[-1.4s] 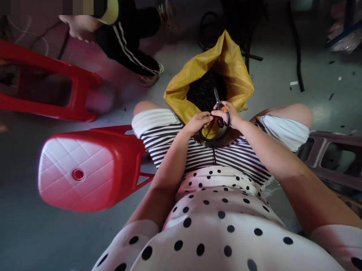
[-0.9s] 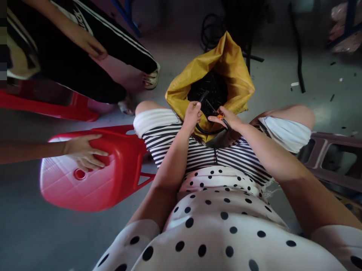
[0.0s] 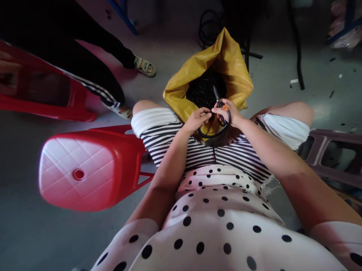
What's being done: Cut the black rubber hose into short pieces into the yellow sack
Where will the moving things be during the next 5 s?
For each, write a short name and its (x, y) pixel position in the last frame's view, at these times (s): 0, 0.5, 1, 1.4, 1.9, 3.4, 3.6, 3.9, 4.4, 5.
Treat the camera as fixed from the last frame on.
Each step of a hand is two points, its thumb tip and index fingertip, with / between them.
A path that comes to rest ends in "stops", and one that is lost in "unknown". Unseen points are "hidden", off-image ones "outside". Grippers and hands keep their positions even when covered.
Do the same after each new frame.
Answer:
black and orange scissors: (222, 107) (216, 115) (217, 116) (216, 117) (216, 119) (319, 84) (325, 80) (324, 86) (244, 103) (218, 116)
long black rubber hose: (209, 137) (205, 131) (206, 134) (206, 134) (206, 134) (215, 128) (215, 126) (214, 126) (212, 124) (203, 126)
left hand: (214, 114)/(211, 114) (202, 103)/(201, 107) (202, 106)/(203, 110) (207, 112)/(206, 114) (206, 113)/(207, 113) (198, 99)/(197, 105) (200, 100)/(199, 102) (199, 98)/(200, 101) (196, 95)/(198, 99) (198, 97)/(196, 103)
right hand: (207, 106)/(217, 106) (204, 121)/(214, 116) (205, 116)/(216, 119) (206, 119)/(214, 119) (207, 122)/(214, 120) (303, 70)/(331, 56) (293, 78)/(323, 65) (304, 80)/(326, 73) (239, 92)/(246, 87) (208, 119)/(215, 115)

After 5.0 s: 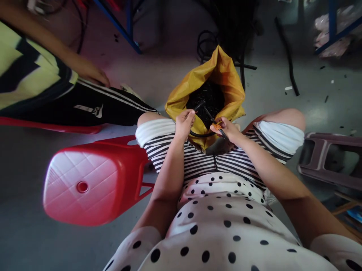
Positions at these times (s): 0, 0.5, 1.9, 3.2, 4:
black and orange scissors: (217, 125) (217, 125) (223, 118) (217, 126) (216, 130)
long black rubber hose: (203, 135) (203, 138) (211, 144) (204, 138) (204, 141)
left hand: (197, 108)/(196, 114) (206, 117)/(204, 117) (217, 129)/(214, 128) (205, 113)/(202, 119) (209, 127)/(206, 126)
right hand: (207, 129)/(214, 124) (205, 128)/(213, 125) (210, 118)/(216, 115) (205, 129)/(212, 126) (206, 130)/(214, 133)

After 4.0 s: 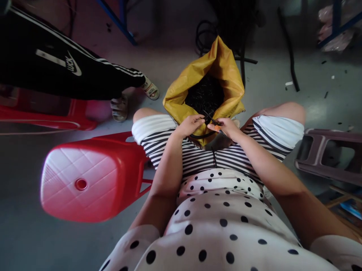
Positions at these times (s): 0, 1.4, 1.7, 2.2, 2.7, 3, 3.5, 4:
black and orange scissors: (216, 126) (224, 115) (221, 117) (218, 121) stops
long black rubber hose: (204, 137) (211, 142) (205, 135) (205, 134) (204, 135) stops
left hand: (208, 123)/(206, 122) (220, 127)/(214, 129) (201, 106)/(197, 111) (203, 108)/(200, 110) (205, 114)/(203, 111) (203, 115)/(203, 110) (202, 117)/(204, 111) (204, 122)/(208, 116)
right hand: (205, 126)/(214, 129) (213, 110)/(218, 111) (211, 116)/(222, 111) (208, 120)/(216, 119) (207, 121)/(217, 123) (206, 124)/(218, 124) stops

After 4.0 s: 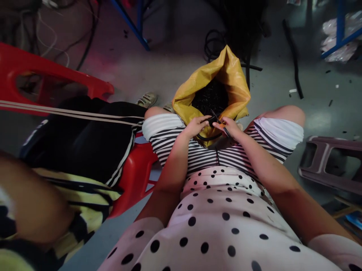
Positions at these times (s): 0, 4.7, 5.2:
black and orange scissors: (221, 125) (219, 135) (227, 116)
long black rubber hose: (208, 139) (159, 163) (211, 136)
right hand: (209, 124)/(219, 125) (212, 144)/(214, 137) (217, 118)/(228, 112)

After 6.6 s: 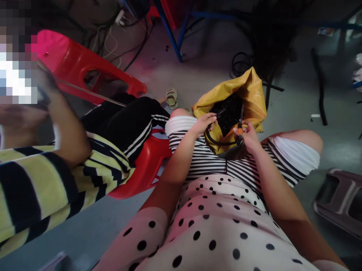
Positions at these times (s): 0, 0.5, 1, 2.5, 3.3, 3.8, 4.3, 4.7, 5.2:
black and orange scissors: (240, 129) (235, 128) hidden (230, 135) (232, 136) (235, 130) (245, 125) (230, 133) (230, 133)
left hand: (221, 115)/(219, 116) (219, 116)/(218, 115) (221, 120)/(220, 118) (223, 123)/(220, 124) (223, 125)/(222, 126) (228, 129)/(223, 131) (229, 125)/(224, 127) (219, 113)/(213, 118) (224, 121)/(219, 124)

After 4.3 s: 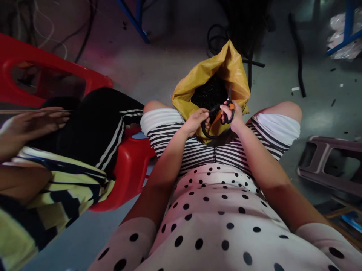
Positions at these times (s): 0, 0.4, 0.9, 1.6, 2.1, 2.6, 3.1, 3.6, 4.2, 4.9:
black and orange scissors: (229, 108) (214, 119) (214, 118) (217, 121) (217, 120) (216, 120) (215, 121) (215, 122) (220, 114) (215, 122)
long black rubber hose: (210, 137) (203, 132) (205, 135) (206, 135) (206, 137) (212, 139) (203, 134) (205, 136) (209, 143) (204, 135)
left hand: (211, 110)/(207, 113) (199, 99)/(194, 106) (206, 106)/(201, 111) (206, 107)/(200, 111) (207, 112)/(203, 114) (213, 116)/(210, 114) (202, 104)/(199, 108) (208, 109)/(204, 112) (215, 120)/(211, 121) (203, 105)/(198, 109)
right hand: (216, 103)/(222, 103) (203, 121)/(213, 117) (204, 119)/(214, 119) (202, 122)/(215, 121) (204, 120)/(216, 121) unknown

